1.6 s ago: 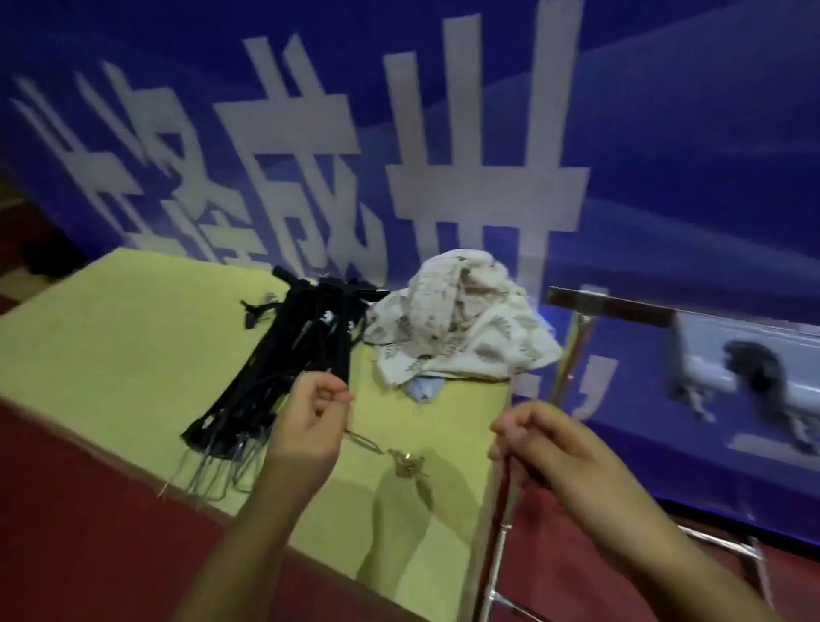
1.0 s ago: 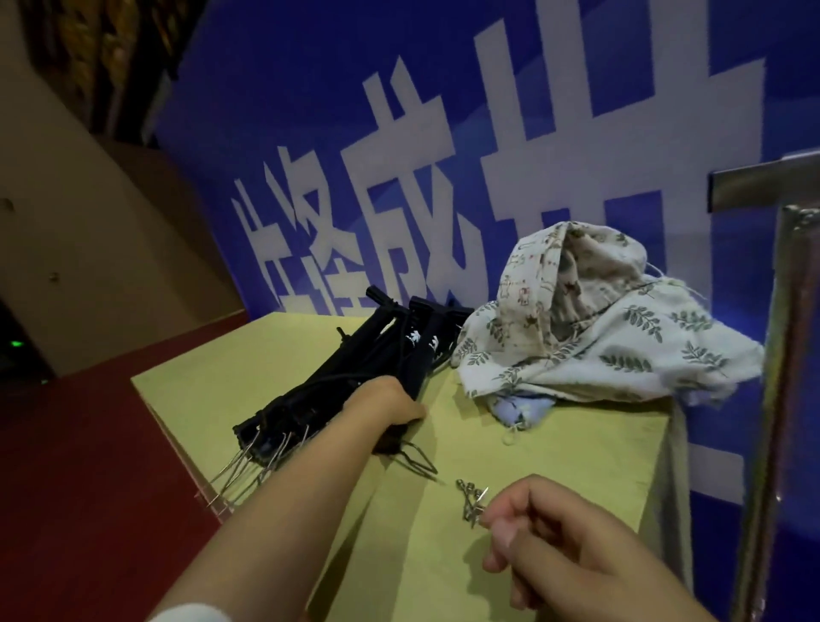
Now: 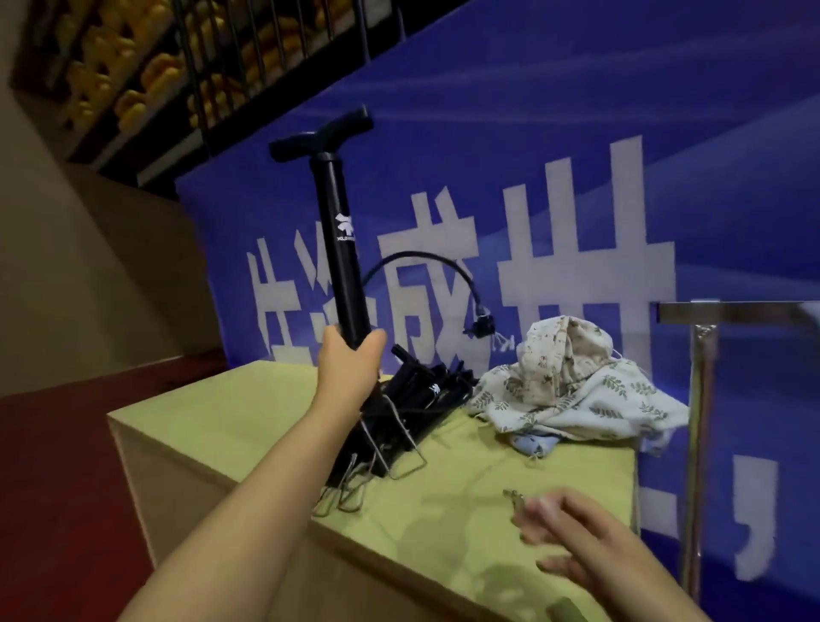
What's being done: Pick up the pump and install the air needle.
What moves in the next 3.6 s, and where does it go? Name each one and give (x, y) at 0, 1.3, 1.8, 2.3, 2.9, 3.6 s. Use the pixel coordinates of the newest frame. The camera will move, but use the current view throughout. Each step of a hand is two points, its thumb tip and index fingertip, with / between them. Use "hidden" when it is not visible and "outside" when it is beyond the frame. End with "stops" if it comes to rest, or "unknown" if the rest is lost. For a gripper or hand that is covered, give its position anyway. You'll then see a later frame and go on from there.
black hand pump with hose: (348, 289) outside outside outside outside outside
left hand: (379, 329)/(366, 332) outside outside outside outside outside

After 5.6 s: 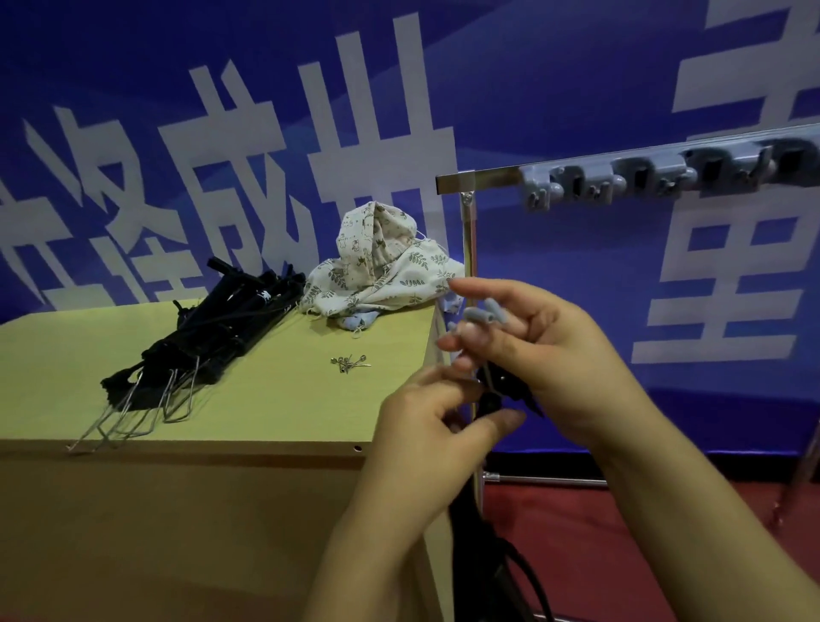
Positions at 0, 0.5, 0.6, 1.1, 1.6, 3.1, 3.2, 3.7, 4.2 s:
black hand pump with hose: (477, 564) (499, 560) (500, 559) (498, 540) (498, 533) (506, 560) (505, 560) (503, 564) (510, 567)
left hand: (530, 415)/(519, 428) (504, 397)/(510, 391) (415, 344)/(427, 346) (354, 356)/(358, 351) (353, 360)/(364, 366) (456, 351)/(464, 336) (455, 351)/(462, 334) (467, 345)/(483, 334) (453, 338)/(458, 329)
right hand: (463, 335)/(444, 289) (474, 353)/(472, 334) (470, 351)/(470, 331) (460, 348)/(451, 329) (454, 348)/(451, 329) (480, 397)/(474, 386) (479, 399)/(472, 383) (472, 398)/(472, 388) (468, 386)/(472, 369)

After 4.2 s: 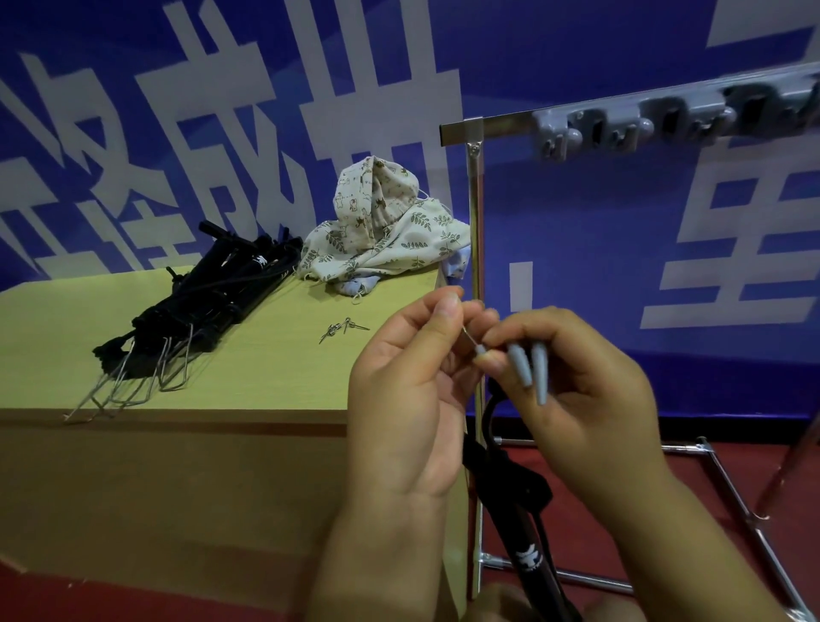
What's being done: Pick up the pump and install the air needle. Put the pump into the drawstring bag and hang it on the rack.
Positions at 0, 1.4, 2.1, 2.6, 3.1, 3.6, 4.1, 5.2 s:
black hand pump with hose: (525, 551) (515, 563) (514, 578) (525, 587) (523, 578) (540, 573) (565, 591) (544, 406)
metal air needle: (469, 336) (465, 333) (451, 336) (456, 366) (473, 364) (487, 290) (501, 274) (454, 317)
left hand: (461, 300)/(467, 289) (466, 316)/(492, 310) (453, 319)/(475, 311) (447, 325)/(452, 327) (471, 336)/(513, 330) (559, 463)/(497, 351) (582, 518)/(478, 407) (521, 233)/(487, 209)
right hand: (478, 353)/(483, 334) (468, 381)/(458, 344) (461, 377)/(458, 354) (474, 388)/(471, 360) (482, 375)/(486, 356) (490, 292)/(500, 285) (505, 285)/(514, 278) (488, 312)/(501, 297)

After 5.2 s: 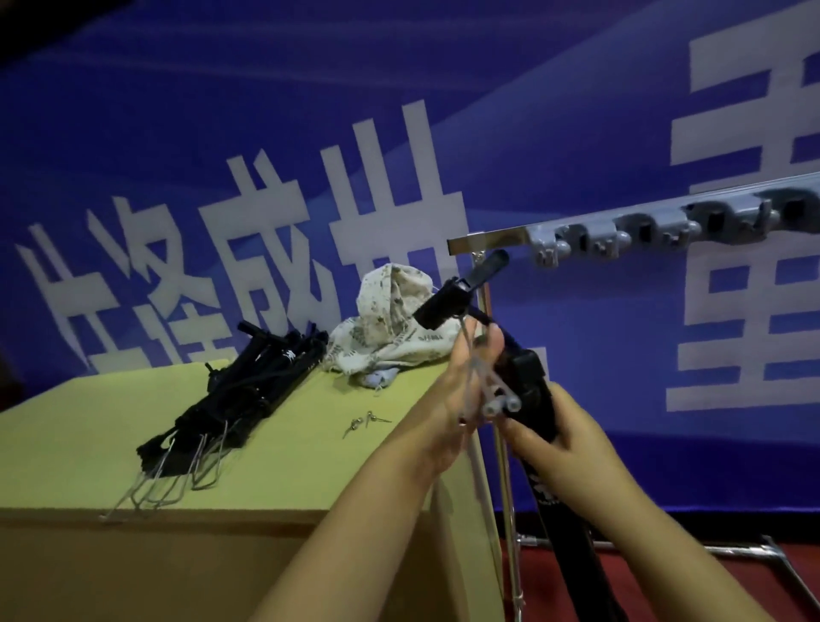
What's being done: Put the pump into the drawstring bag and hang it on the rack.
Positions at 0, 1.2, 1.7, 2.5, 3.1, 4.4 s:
black hand pump with hose: (553, 507) (524, 393) (607, 444) (662, 525) (721, 517) (729, 508)
metal air needle: (464, 418) hidden hidden (603, 363) (635, 395) (547, 358)
cream drawstring bag with animal print: (393, 299) (351, 212) (518, 333) (599, 523) (610, 558) (610, 529)
left hand: (515, 346)/(488, 318) (314, 210)/(330, 196) (492, 395)/(499, 357) (582, 431)/(566, 441) (503, 495)/(487, 492) (478, 489)/(477, 483)
right hand: (494, 413)/(505, 399) (478, 336)/(494, 331) (579, 329)/(579, 303) (583, 395)/(597, 372) (626, 406)/(637, 385) (628, 390)/(643, 360)

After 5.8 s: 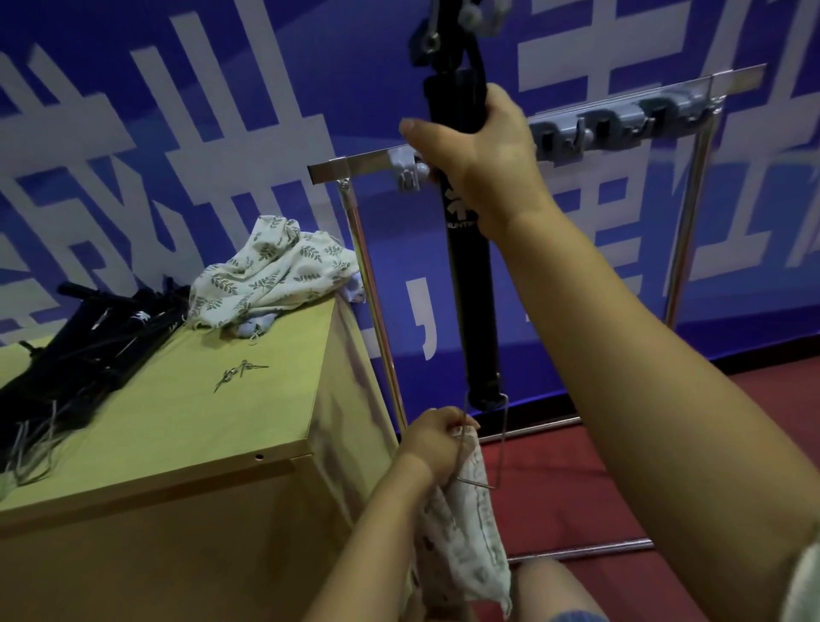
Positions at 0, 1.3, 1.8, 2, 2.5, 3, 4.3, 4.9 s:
black hand pump with hose: (468, 244) (464, 292) (443, 339) (440, 344) (451, 357) (436, 367) (479, 353) (462, 360)
metal air needle: hidden (471, 175) (562, 255) (596, 285) (476, 346) (564, 323) hidden hidden
cream drawstring bag with animal print: (461, 526) (441, 466) (429, 429) (430, 435) (430, 401) (410, 436) (454, 424) (465, 463)
left hand: (472, 434)/(484, 433) (403, 363)/(407, 377) (410, 313)/(423, 321) (401, 316)/(414, 338) (419, 315)/(443, 329) (433, 294)/(447, 292) (409, 418)/(418, 371) (385, 307)/(408, 319)
right hand: (403, 123)/(436, 109) (442, 182)/(470, 182) (419, 282)/(444, 287) (435, 267)/(454, 269) (447, 304)/(470, 276) (417, 295)/(430, 279) (448, 303)/(476, 305) (423, 356)/(449, 320)

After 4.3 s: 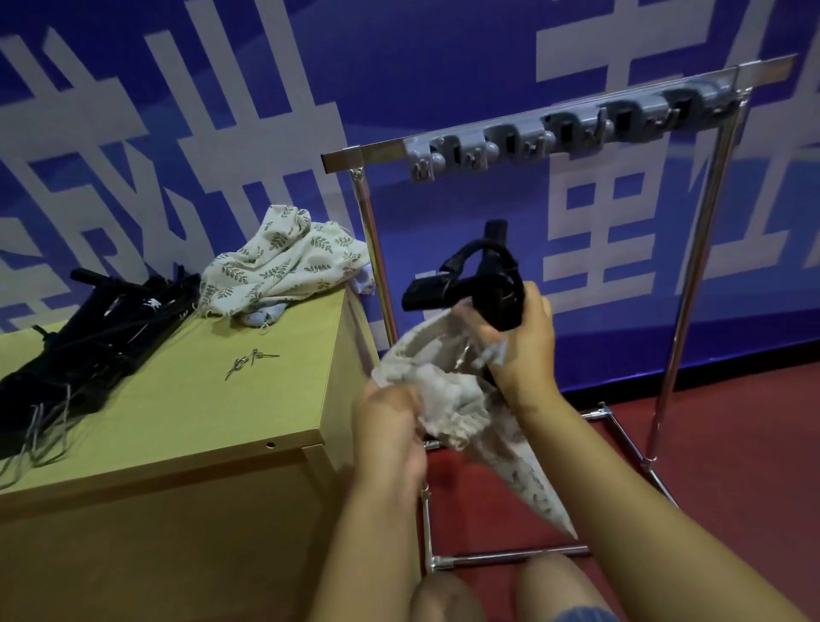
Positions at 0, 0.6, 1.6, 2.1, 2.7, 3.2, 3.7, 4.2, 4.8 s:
black hand pump with hose: (495, 346) (476, 354) (486, 383) (467, 384) (455, 375) (446, 433) (433, 421) (425, 406) (458, 353)
cream drawstring bag with animal print: (468, 417) (479, 457) (461, 460) (434, 432) (447, 445) (430, 421) (429, 485) (438, 419) (468, 438)
left hand: (423, 410)/(433, 363) (402, 298)/(423, 310) (378, 360)/(380, 356) (354, 329)/(346, 348) (350, 348)/(353, 367) (363, 379)/(377, 361) (332, 366)/(336, 365) (322, 321)/(323, 321) (276, 336)/(269, 333)
right hand: (464, 295)/(492, 297) (438, 348)/(464, 313) (493, 305)/(513, 332) (494, 332)/(515, 337) (523, 321)/(520, 304) (501, 341)/(486, 333) (532, 356)/(528, 355) (520, 287)/(530, 292) (598, 269)/(610, 272)

